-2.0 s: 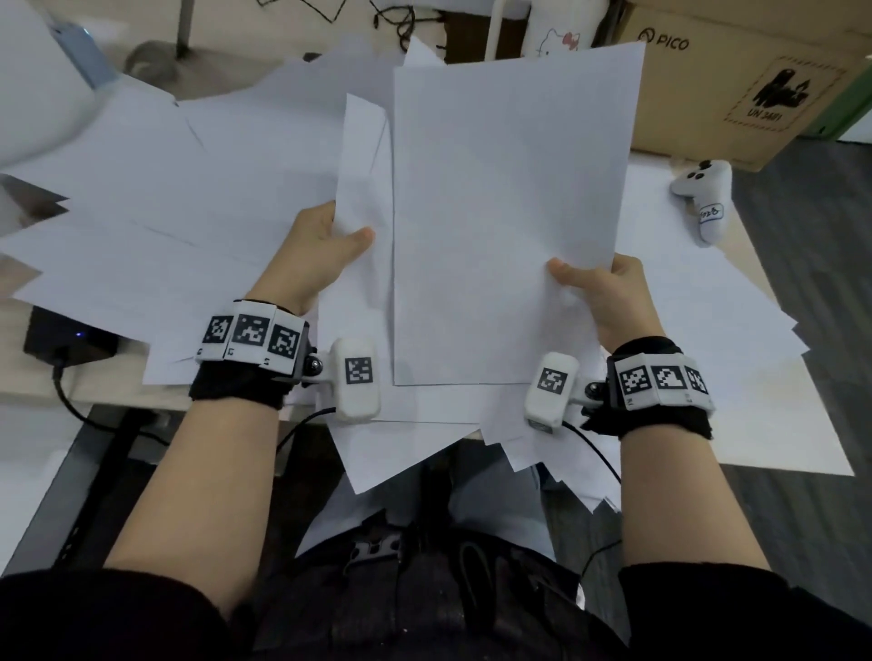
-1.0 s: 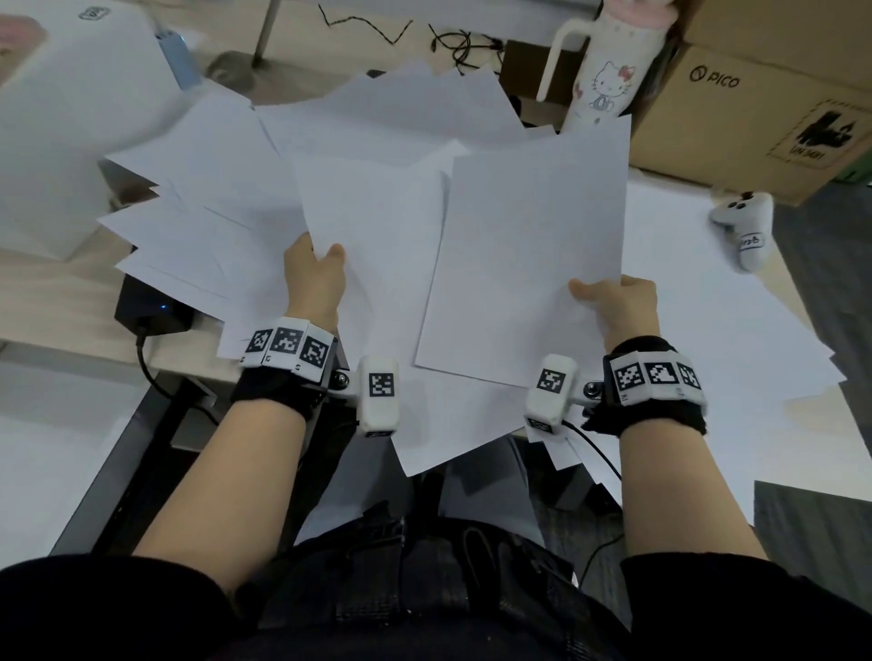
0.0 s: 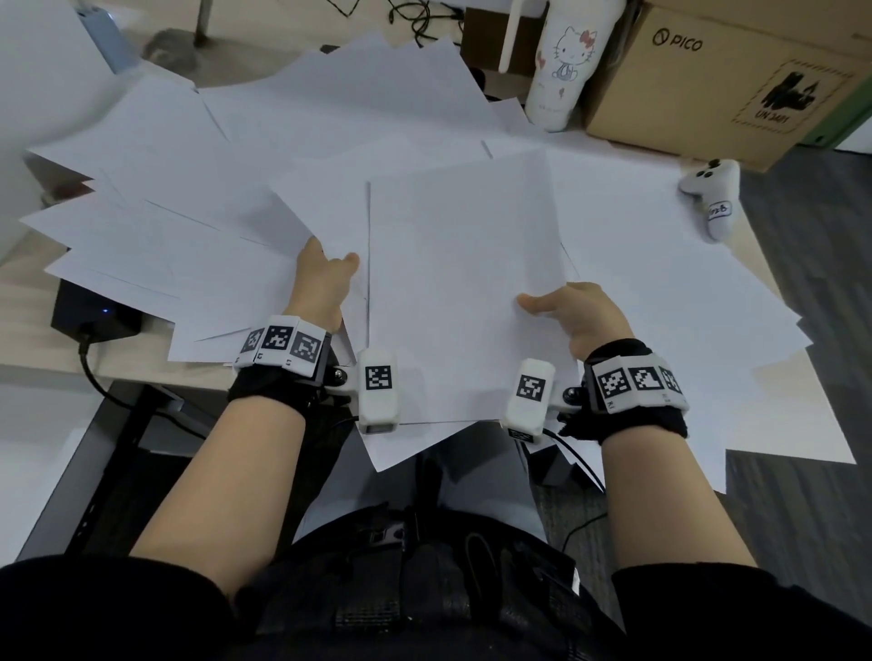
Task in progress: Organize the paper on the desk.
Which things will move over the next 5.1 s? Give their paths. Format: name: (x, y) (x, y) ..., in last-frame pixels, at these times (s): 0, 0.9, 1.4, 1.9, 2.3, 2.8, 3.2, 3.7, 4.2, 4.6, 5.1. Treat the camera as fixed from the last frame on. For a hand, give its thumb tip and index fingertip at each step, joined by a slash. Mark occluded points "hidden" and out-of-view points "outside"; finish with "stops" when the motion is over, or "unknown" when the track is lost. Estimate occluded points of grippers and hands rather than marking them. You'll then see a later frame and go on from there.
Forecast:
stack of white paper: (466, 289) (463, 193) (508, 142) (512, 146) (518, 153) (537, 149) (541, 159) (551, 168) (572, 187) (584, 267) (578, 276)
white paper sheets: (347, 225) (319, 209) hidden hidden hidden hidden hidden hidden hidden hidden hidden
white paper sheet: hidden hidden hidden hidden hidden hidden hidden hidden hidden (459, 291) (472, 267)
left hand: (352, 253)/(344, 242) (342, 168)/(351, 184) (361, 148)/(378, 149) (366, 123)/(392, 154) (378, 121)/(386, 180) (399, 125)/(402, 151) (430, 171)/(435, 174) (436, 191)/(452, 193) (444, 204)/(469, 210) (468, 285)/(444, 264) (482, 278)/(461, 263)
right hand: (513, 295)/(528, 297) (531, 227)/(530, 220) (568, 229)/(606, 199) (574, 219)/(575, 202) (553, 234)/(563, 205) (578, 234)/(587, 210) (556, 252)/(565, 216) (567, 262)/(577, 236) (596, 265)/(600, 255) (618, 305)/(625, 302) (614, 311)/(625, 309)

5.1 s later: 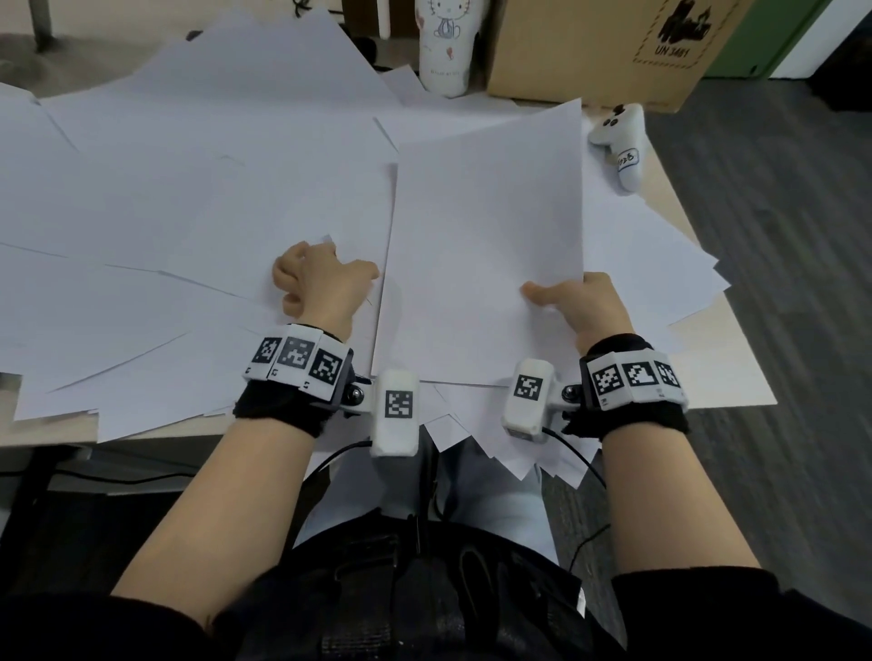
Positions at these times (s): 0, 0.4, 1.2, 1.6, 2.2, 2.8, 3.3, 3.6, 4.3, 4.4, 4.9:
stack of white paper: (484, 252) (484, 254) (443, 254) (396, 215) (313, 147) (353, 162) (359, 160) (307, 160) (334, 238) (332, 240) (311, 220)
white paper sheet: (365, 259) (370, 247) (320, 265) (233, 237) hidden hidden hidden hidden hidden hidden hidden
white paper sheet: hidden hidden hidden hidden hidden hidden hidden hidden (190, 241) (188, 237) (144, 207)
left hand: (377, 270)/(353, 257) (359, 251)/(364, 250) (323, 303)/(342, 280) (245, 245)/(256, 219) (141, 148)/(146, 128) (210, 194)/(225, 212) (217, 214)/(249, 216) (166, 216)/(187, 258) (205, 278)/(192, 288) (207, 265)/(200, 285) (104, 236)/(107, 236)
right hand: (523, 284)/(538, 279) (522, 286)/(537, 280) (495, 280)/(501, 271) (462, 249)/(461, 239) (426, 200)/(433, 173) (414, 251)/(417, 223) (409, 261)/(413, 241) (389, 232)/(386, 230) (380, 268)/(397, 268) (381, 267)/(396, 264) (357, 251)/(372, 249)

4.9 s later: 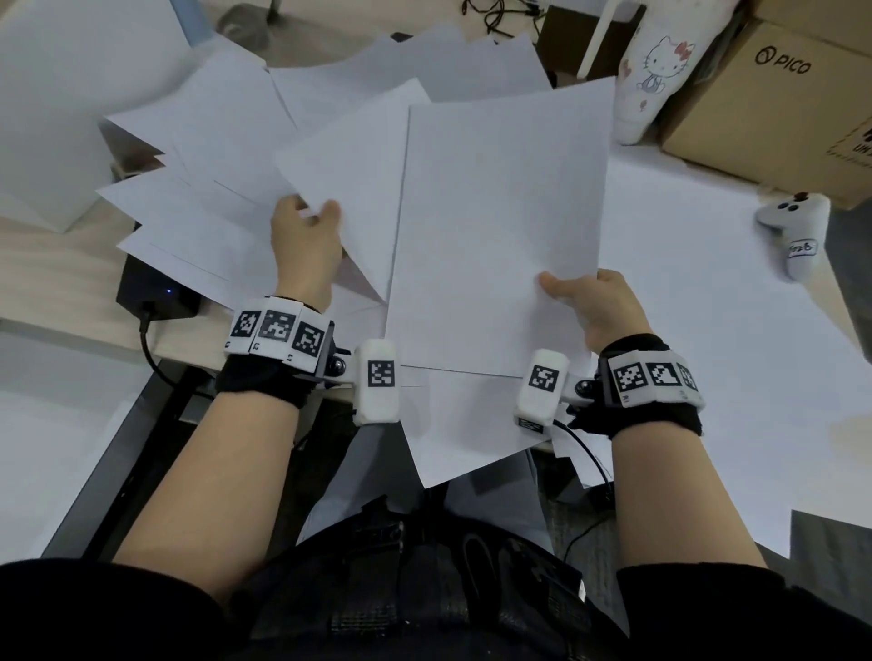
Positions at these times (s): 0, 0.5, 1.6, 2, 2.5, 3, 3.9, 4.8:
stack of white paper: (500, 234) (489, 214) (475, 142) (506, 156) (510, 160) (493, 140) (426, 207) (463, 221)
white paper sheet: (365, 188) (338, 159) hidden hidden hidden hidden hidden hidden
white paper sheet: (225, 129) (225, 129) (225, 129) (225, 129) (225, 129) (225, 129) (243, 129) (269, 147)
left hand: (328, 206)/(327, 206) (305, 205)/(322, 195) (391, 151)/(393, 154) (375, 129)/(373, 193) (420, 173)/(421, 208) (394, 140)/(408, 191) (285, 184)/(249, 161) (257, 191)/(269, 147)
right hand: (537, 274)/(546, 275) (532, 266)/(535, 264) (553, 207)/(593, 194) (548, 237)/(548, 223) (537, 238)/(552, 209) (527, 217)/(538, 209) (462, 222)/(478, 224) (501, 239)/(517, 237)

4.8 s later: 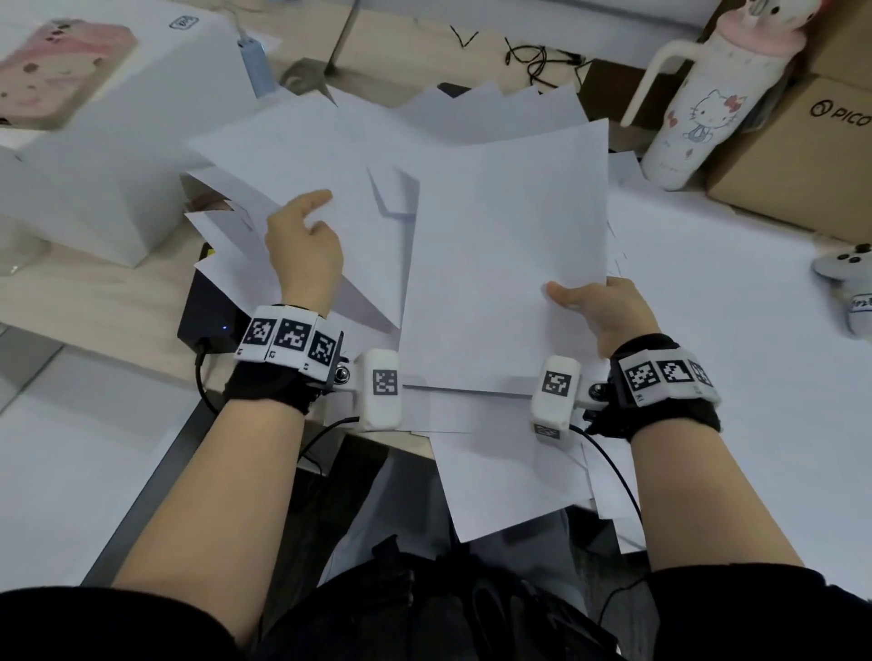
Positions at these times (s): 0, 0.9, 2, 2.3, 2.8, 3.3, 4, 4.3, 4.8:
stack of white paper: (504, 266) (528, 337) (572, 242) (678, 253) (687, 277) (694, 272) (542, 288) (515, 301) (499, 306)
white paper sheet: (327, 198) (421, 257) hidden hidden hidden hidden hidden hidden hidden
left hand: (312, 236)/(325, 195) (341, 268)/(378, 214) (457, 244)/(449, 257) (550, 245)/(529, 235) (527, 240)/(547, 270) (537, 254)/(580, 252) (381, 332)/(315, 294) (358, 344)/(293, 303) (331, 340)/(296, 331)
right hand: (543, 285)/(559, 283) (565, 352)/(575, 337) (643, 341)/(644, 292) (699, 361)/(714, 324) (682, 371)/(712, 349) (679, 365)/(703, 341) (571, 364)/(580, 350) (540, 365)/(554, 351) (529, 366)/(546, 350)

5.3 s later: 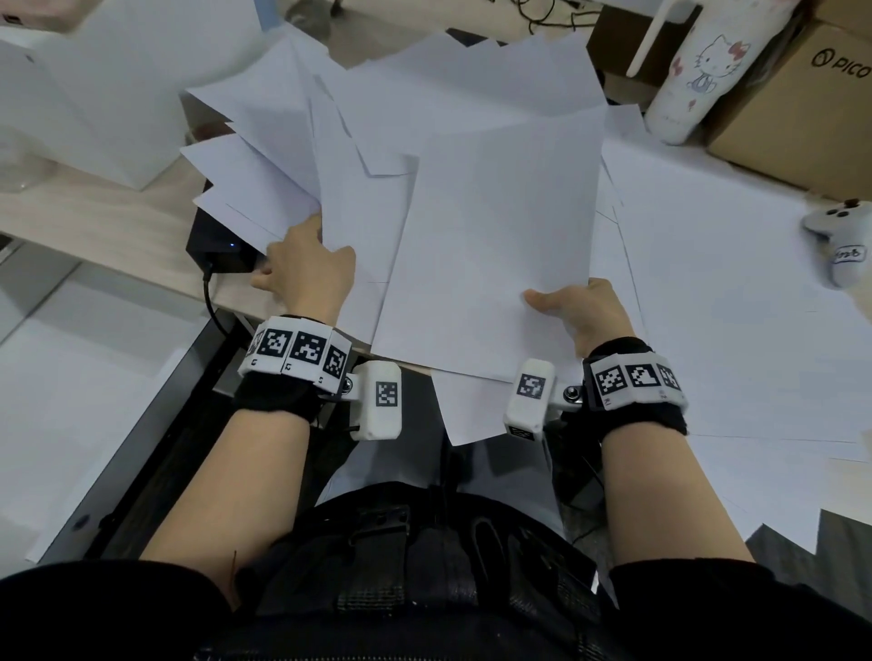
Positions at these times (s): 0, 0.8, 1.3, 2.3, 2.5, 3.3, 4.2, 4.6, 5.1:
stack of white paper: (493, 248) (494, 254) (493, 265) (487, 233) (489, 241) (500, 262) (504, 273) (510, 273) (503, 268)
white paper sheet: (361, 204) (331, 131) (272, 39) (476, 97) (488, 130) (523, 265) hidden hidden hidden
left hand: (337, 249)/(339, 243) (254, 142)/(261, 182) outside/(187, 40) (289, 87)/(305, 74) (331, 176)/(348, 174) (381, 276)/(399, 246) (429, 282)/(413, 283) (429, 285)/(409, 266) (430, 286)/(406, 260)
right hand: (520, 298)/(541, 288) (522, 294)/(545, 284) (526, 297)/(553, 280) (592, 182)/(601, 186) (599, 219)/(610, 220) (601, 288)/(598, 286) (562, 305)/(585, 303) (570, 304)/(601, 301) (551, 305)/(554, 284)

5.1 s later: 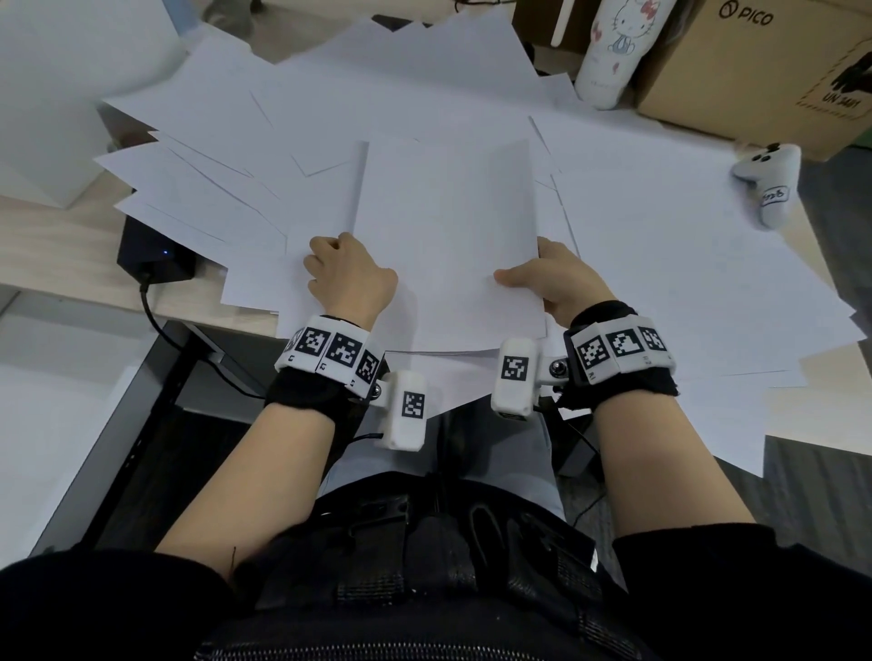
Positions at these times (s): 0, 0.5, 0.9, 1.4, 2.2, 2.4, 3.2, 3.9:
stack of white paper: (447, 245) (468, 150) (548, 115) (546, 125) (540, 140) (540, 139) (703, 240) (719, 279)
white paper sheet: hidden hidden hidden hidden hidden hidden (563, 212) (634, 207)
left hand: (378, 272)/(351, 250) (384, 189)/(376, 185) (432, 95)/(420, 75) (437, 121)/(436, 117) (461, 205)/(446, 182) (464, 210)/(449, 184) (539, 257)/(550, 247) (615, 247)/(614, 256)
right hand: (496, 275)/(499, 255) (534, 233)/(535, 185) (578, 192)/(580, 169) (565, 210)/(577, 182) (558, 223)/(571, 203) (562, 225)/(571, 207) (728, 298)/(741, 294) (751, 318)/(765, 316)

